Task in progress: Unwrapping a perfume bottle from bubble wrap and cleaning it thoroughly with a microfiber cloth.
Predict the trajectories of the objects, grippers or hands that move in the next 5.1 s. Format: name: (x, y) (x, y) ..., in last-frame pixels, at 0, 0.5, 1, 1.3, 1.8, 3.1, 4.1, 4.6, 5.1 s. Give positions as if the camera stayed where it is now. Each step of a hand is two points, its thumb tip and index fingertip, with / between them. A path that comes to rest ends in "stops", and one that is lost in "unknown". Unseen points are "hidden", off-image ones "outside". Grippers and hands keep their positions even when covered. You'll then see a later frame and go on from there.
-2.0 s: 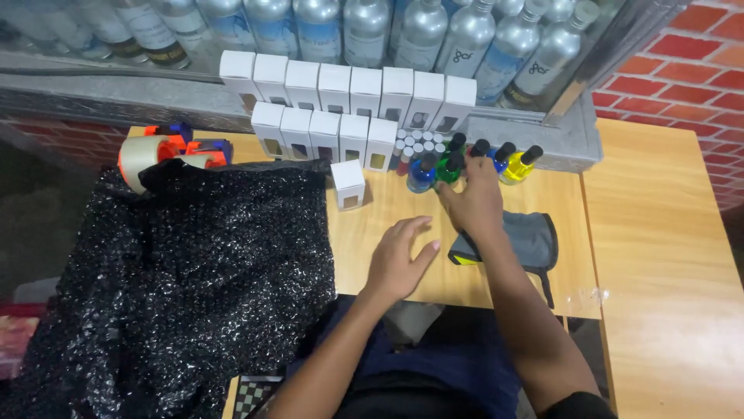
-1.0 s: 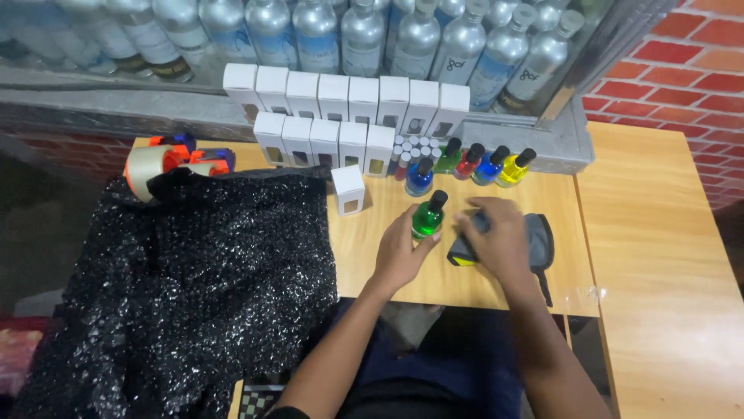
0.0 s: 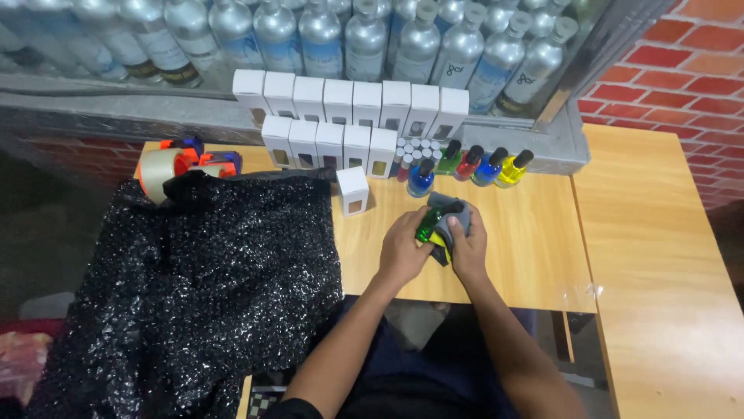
gray and yellow microfiber cloth: (449, 225) (461, 219) (456, 228) (455, 228) (456, 227) (457, 231) (477, 229) (458, 231) (455, 223)
left hand: (431, 242)/(428, 207) (447, 235)/(430, 209) (428, 223)/(421, 205) (428, 222)/(422, 208) (435, 226)/(425, 211) (437, 227)/(430, 209) (444, 242)/(431, 214) stops
right hand: (452, 216)/(457, 201) (484, 210)/(472, 207) (461, 213)/(460, 207) (471, 206)/(458, 206) (478, 207)/(459, 208) (471, 209)/(456, 215) (510, 211)/(490, 204) (457, 215)/(449, 215) (460, 210)/(454, 203)

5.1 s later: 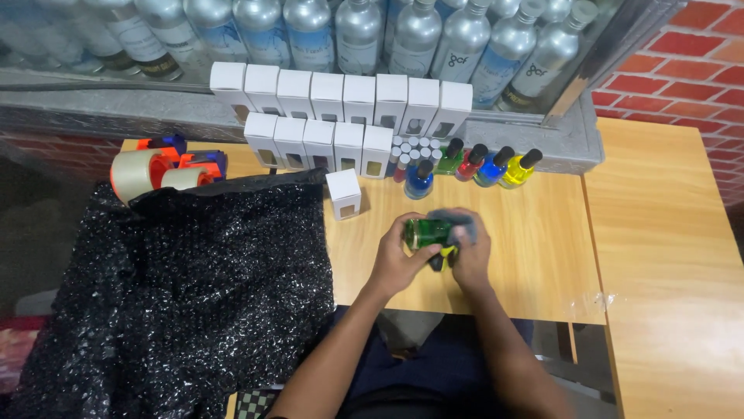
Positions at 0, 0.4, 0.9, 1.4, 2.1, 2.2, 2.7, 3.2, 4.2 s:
gray and yellow microfiber cloth: (453, 233) (461, 246) (470, 234) (457, 236) (461, 238) (464, 238) (457, 236) (460, 242) (469, 243)
right hand: (458, 217)/(453, 208) (477, 214)/(460, 227) (504, 215)/(490, 213) (481, 214)/(455, 214) (478, 211)/(459, 223) (490, 211)/(469, 219) (457, 217)/(450, 216) (482, 209)/(458, 222) (499, 210)/(482, 237)

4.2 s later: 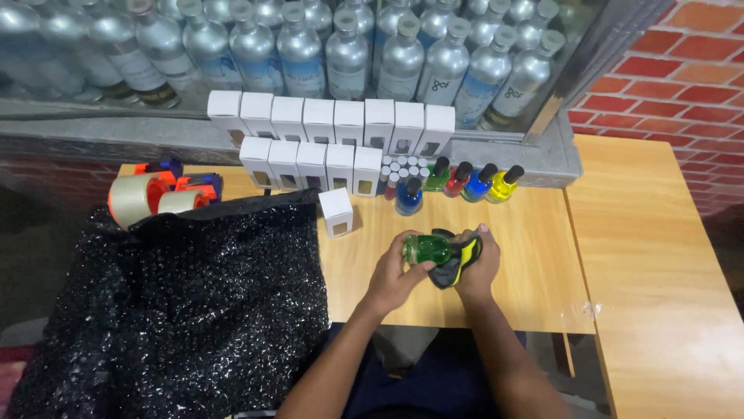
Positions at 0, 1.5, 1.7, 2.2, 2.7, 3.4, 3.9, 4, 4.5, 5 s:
green perfume bottle with black cap: (431, 249) (424, 250) (419, 248) (406, 242) (420, 251) (422, 255) (429, 249) (425, 254) stops
gray and yellow microfiber cloth: (458, 256) (460, 229) (427, 249) (424, 254) (442, 260) (436, 254) (471, 241) (450, 241) (436, 248) (446, 255)
left hand: (435, 264)/(420, 235) (436, 270)/(422, 235) (434, 271)/(422, 246) (416, 259)/(415, 226) (436, 267)/(419, 231) (415, 246)/(422, 248) (418, 246)/(418, 243) stops
right hand: (485, 224)/(470, 250) (477, 217)/(471, 208) (404, 253)/(400, 231) (404, 255)/(411, 219) (446, 226)/(431, 238) (436, 235)/(427, 235) (475, 230)/(470, 226) (441, 236)/(445, 220) (417, 237)/(422, 235) (428, 237)/(425, 241)

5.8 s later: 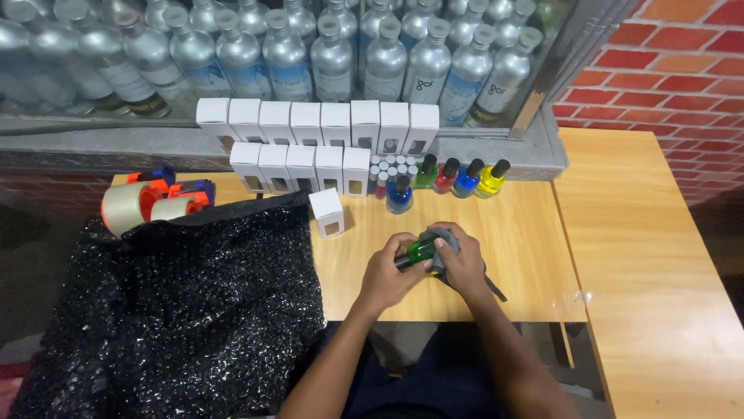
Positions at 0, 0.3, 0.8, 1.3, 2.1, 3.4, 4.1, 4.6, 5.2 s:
gray and yellow microfiber cloth: (442, 247) (444, 242) (437, 243) (438, 244) (436, 248) (433, 244) (432, 233) stops
left hand: (431, 267)/(417, 242) (418, 249)/(418, 240) (405, 242)/(415, 239) (402, 240)/(413, 238) (400, 242)/(411, 244) (400, 240)/(402, 235) (428, 259)/(407, 235) stops
right hand: (436, 238)/(428, 225) (444, 226)/(436, 215) (426, 230)/(419, 223) (432, 230)/(420, 228) (429, 238)/(418, 232) (431, 229)/(418, 225) (422, 228)/(417, 215) (436, 223)/(418, 229) (425, 229)/(414, 221)

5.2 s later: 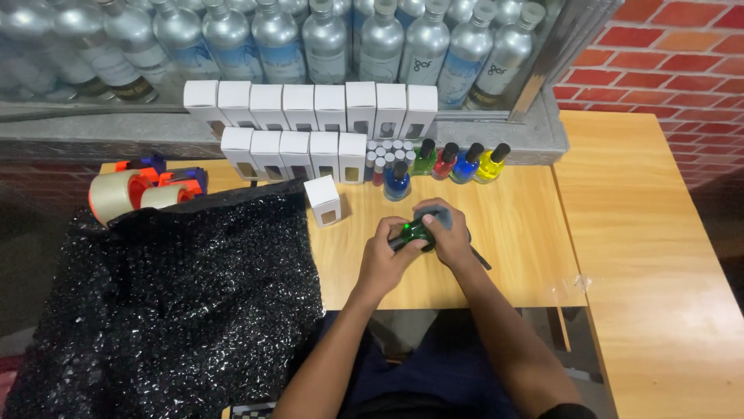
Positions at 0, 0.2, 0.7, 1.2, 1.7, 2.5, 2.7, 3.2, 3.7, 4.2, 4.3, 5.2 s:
gray and yellow microfiber cloth: (435, 221) (433, 227) (433, 216) (437, 224) (426, 208) (426, 220) (432, 225) (427, 235) (436, 217) (434, 225) (435, 225) (437, 217)
left hand: (426, 241)/(407, 224) (427, 240)/(409, 226) (427, 244)/(407, 219) (431, 251)/(413, 216) (416, 230)/(417, 227) (406, 229)/(410, 231) (417, 233)/(416, 218) (416, 231)/(419, 215) (426, 247)/(415, 215) (423, 241)/(415, 214) (423, 241)/(414, 214) (426, 250)/(413, 218)
right hand: (425, 213)/(414, 206) (436, 202)/(416, 211) (430, 217)/(416, 204) (438, 205)/(417, 208) (445, 202)/(422, 185) (450, 203)/(427, 193) (432, 210)/(414, 207) (439, 203)/(411, 211) (437, 205)/(418, 204) (437, 203)/(413, 212) (437, 203)/(413, 212) (432, 207)/(415, 208)

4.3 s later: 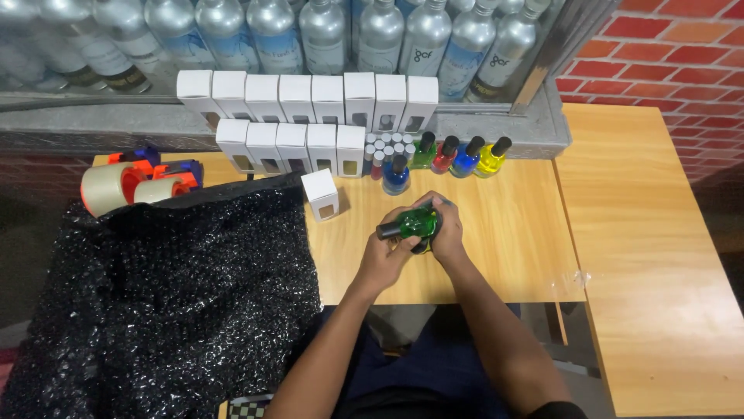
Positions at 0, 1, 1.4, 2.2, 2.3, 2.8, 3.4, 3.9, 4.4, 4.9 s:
green perfume bottle with black cap: (413, 225) (412, 228) (413, 226) (407, 229) (403, 229) (406, 239) (415, 252) stops
gray and yellow microfiber cloth: (432, 220) (434, 212) (434, 219) (441, 209) (444, 210) (451, 201) (423, 217) (428, 222) (419, 225) (427, 217)
left hand: (420, 236)/(412, 208) (423, 245)/(410, 213) (421, 238)/(411, 212) (406, 232)/(410, 217) (412, 236)/(405, 216) (406, 231)/(414, 227) (413, 235)/(413, 248) (411, 233)/(416, 237) (408, 236)/(411, 246) (415, 237)/(415, 247)
right hand: (434, 197)/(411, 207) (430, 202)/(412, 203) (431, 200)/(408, 210) (471, 187)/(441, 174) (474, 184)/(445, 176) (490, 173)/(462, 174) (408, 206)/(405, 206) (432, 188)/(422, 215) (404, 214)/(405, 216) (418, 200)/(420, 224)

